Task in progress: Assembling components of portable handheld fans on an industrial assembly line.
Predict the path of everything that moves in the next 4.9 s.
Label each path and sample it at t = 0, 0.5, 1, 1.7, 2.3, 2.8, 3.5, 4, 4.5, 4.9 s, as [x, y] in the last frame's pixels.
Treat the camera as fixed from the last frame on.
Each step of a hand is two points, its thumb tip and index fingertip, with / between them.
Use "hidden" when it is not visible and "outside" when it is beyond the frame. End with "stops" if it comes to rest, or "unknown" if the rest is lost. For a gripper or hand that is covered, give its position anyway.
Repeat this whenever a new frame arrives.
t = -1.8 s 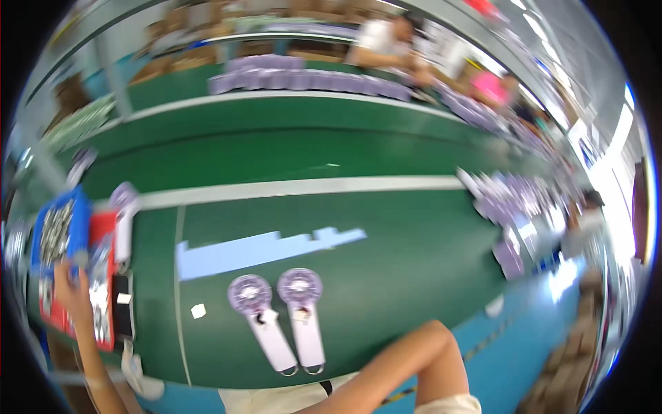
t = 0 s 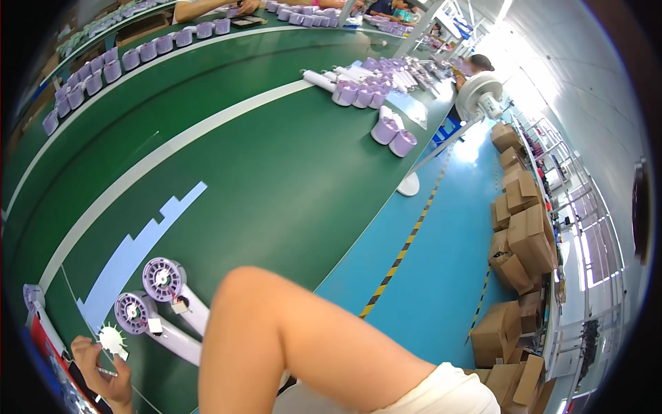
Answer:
purple handheld fan: [185, 305] [185, 305] [185, 305] [213, 293] [209, 295] [198, 299] [194, 304] stops
round finned metal heat sink: [112, 339] [129, 319] [143, 309] [169, 277] [170, 278] [170, 276] [165, 280] stops
round finned metal heat sink: [107, 373] [118, 347] [151, 355] hidden hidden hidden [122, 326] [119, 269] [141, 300] [141, 297]
left hand: [113, 355]/[95, 343] [136, 339]/[111, 325] [171, 345]/[146, 332] [233, 345]/[228, 340] [233, 345]/[227, 342] [230, 346]/[225, 340] [68, 314]/[100, 263] [99, 326]/[82, 289] [166, 326]/[123, 292] [165, 325]/[123, 292]

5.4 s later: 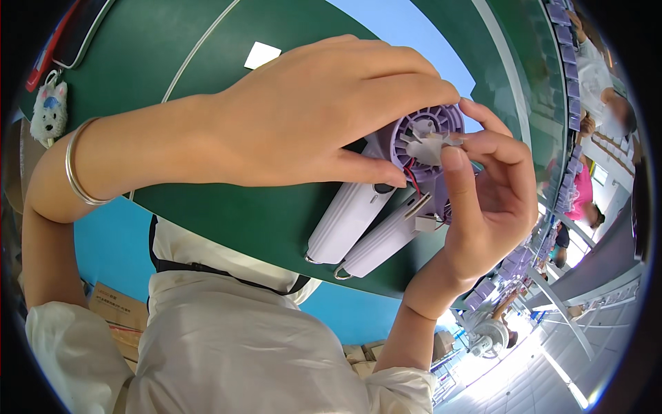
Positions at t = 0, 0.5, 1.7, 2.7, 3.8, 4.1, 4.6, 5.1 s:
purple handheld fan: [381, 186] [379, 188] [364, 172] [330, 164] [341, 184] [346, 186] [354, 193] [349, 194]
purple handheld fan: [410, 223] [410, 223] [410, 223] [404, 196] [411, 207] [415, 208] [420, 210] [420, 211]
round finned metal heat sink: [462, 199] [462, 199] [462, 199] [426, 163] [437, 178] [443, 177] [453, 180] [458, 174]
round finned metal heat sink: [432, 148] [426, 139] [409, 131] [365, 130] [375, 149] [381, 145] [390, 151] [389, 149]
small blue thermal pad: hidden hidden hidden [485, 161] [499, 186] [461, 198] [461, 193] [452, 182]
left hand: [381, 177]/[447, 100] [379, 178]/[445, 103] [363, 167]/[439, 91] [329, 265]/[364, 245] [342, 256]/[374, 241] [346, 253]/[371, 241] stops
right hand: [443, 150]/[461, 138] [428, 146]/[453, 126] [435, 197]/[489, 171] [478, 150]/[489, 145] [505, 192]/[512, 185] [469, 201]/[502, 191] [460, 195]/[498, 187] [456, 185]/[491, 177]

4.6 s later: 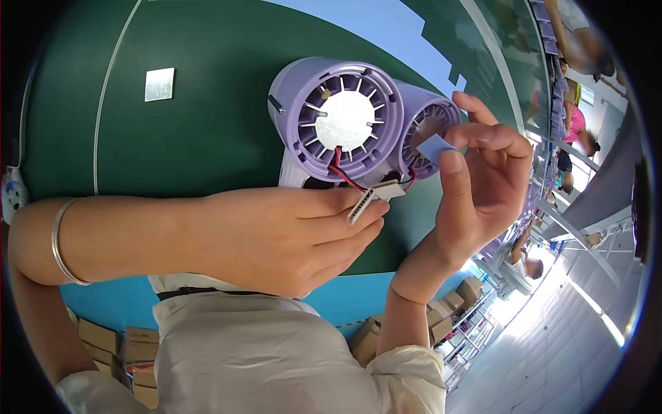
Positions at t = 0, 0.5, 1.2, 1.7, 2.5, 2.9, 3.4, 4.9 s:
small blue thermal pad: [435, 149] [422, 138] [426, 139] [424, 138] [438, 151] [428, 136] [435, 139] [430, 134]
right hand: [434, 152]/[480, 131] [428, 140]/[468, 121] [430, 140]/[474, 117] [420, 143]/[471, 119] [437, 154]/[482, 122] [429, 138]/[470, 108] [436, 140]/[478, 111] [428, 134]/[478, 101]

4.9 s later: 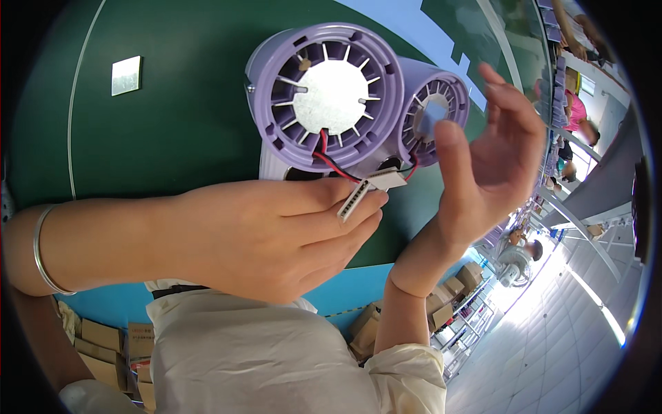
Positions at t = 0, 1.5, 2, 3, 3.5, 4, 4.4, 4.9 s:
purple handheld fan: [305, 166] [299, 156] [321, 155] [326, 156] [326, 155] [325, 155] [324, 153] [303, 169]
purple handheld fan: [391, 165] [380, 165] [398, 163] [434, 133] [438, 130] [438, 130] [429, 138] [380, 173]
round finned metal heat sink: [330, 96] [327, 101] [342, 101] [343, 92] [341, 90] [339, 91] [337, 90] [337, 101]
small blue thermal pad: [463, 62] [457, 66] [502, 81] [328, 107] [337, 107] [345, 107] [327, 100] [335, 103]
left hand: [322, 237]/[340, 219] [313, 241]/[344, 219] [329, 237]/[352, 215] [319, 238]/[327, 222] [321, 241]/[331, 222] [321, 240]/[332, 221] [318, 239]/[328, 221] [285, 276]/[316, 266]
right hand: [430, 117]/[486, 82] [461, 71]/[466, 67] [507, 90]/[509, 86] [359, 105]/[412, 79] [368, 106]/[423, 77] [390, 111]/[427, 71] [370, 112]/[409, 87] [471, 112]/[490, 101]

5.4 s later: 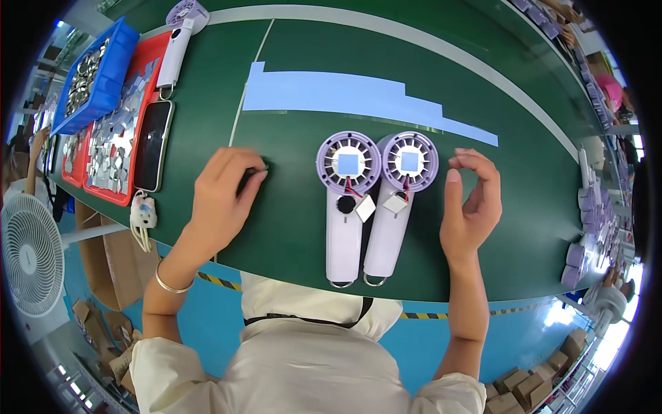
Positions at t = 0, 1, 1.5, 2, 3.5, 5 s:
purple handheld fan: [345, 203] [363, 208] [367, 219] [367, 207] [344, 204] [346, 209]
purple handheld fan: [396, 202] [415, 202] [424, 210] [421, 199] [381, 214] [381, 214]
round finned metal heat sink: [410, 160] [424, 161] [429, 168] [425, 156] [392, 169] [392, 169]
round finned metal heat sink: [348, 162] [366, 164] [374, 171] [372, 159] [351, 158] [361, 157]
small blue thermal pad: [348, 164] [365, 166] [373, 174] [372, 161] [352, 160] hidden
square metal plate: [310, 158] [423, 160] [417, 166] [411, 155] [392, 169] [392, 169]
left hand: [257, 178]/[258, 164] [386, 273]/[397, 256] [389, 278]/[394, 257] [385, 276]/[387, 261] [129, 114]/[131, 105] [341, 197]/[354, 125]
right hand: [452, 173]/[459, 160] [423, 178]/[422, 155] [426, 180]/[422, 154] [417, 171]/[415, 148] [442, 192]/[442, 169] [367, 174]/[356, 149]

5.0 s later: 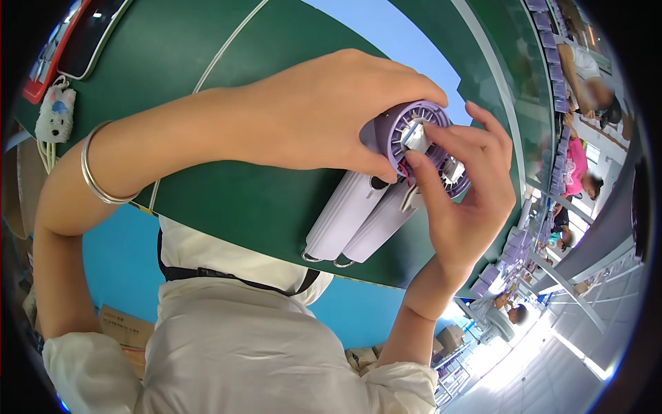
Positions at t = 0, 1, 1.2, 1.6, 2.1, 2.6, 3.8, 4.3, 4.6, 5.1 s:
purple handheld fan: [374, 183] [371, 183] [371, 177] [361, 172] [324, 152] [320, 141] [346, 172] stops
purple handheld fan: [402, 204] [402, 204] [402, 204] [402, 204] [371, 179] [360, 171] [389, 196] stops
round finned metal heat sink: [453, 171] [453, 171] [453, 171] [453, 171] [416, 152] [408, 143] [431, 165] stops
round finned metal heat sink: [416, 136] [409, 137] [403, 132] [382, 131] [353, 115] [340, 99] [370, 135] stops
small blue thermal pad: hidden hidden hidden hidden [444, 119] hidden [426, 171] [434, 170] stops
square metal plate: [453, 171] [453, 171] [453, 171] [453, 171] [416, 152] [407, 143] [432, 163] stops
square metal plate: [416, 136] [408, 137] [403, 133] [382, 132] [352, 116] [339, 101] [370, 138] stops
left hand: [376, 167]/[438, 106] [367, 167]/[435, 108] [370, 165]/[434, 101] [344, 265]/[371, 280] [316, 245]/[343, 240] [308, 238]/[335, 237] [328, 255]/[353, 245] unknown
right hand: [413, 156]/[429, 132] [414, 153]/[423, 136] [413, 158]/[441, 119] [466, 157]/[486, 123] [440, 116]/[450, 113] [445, 103]/[449, 102] [431, 173]/[455, 168] [441, 170]/[465, 168] stops

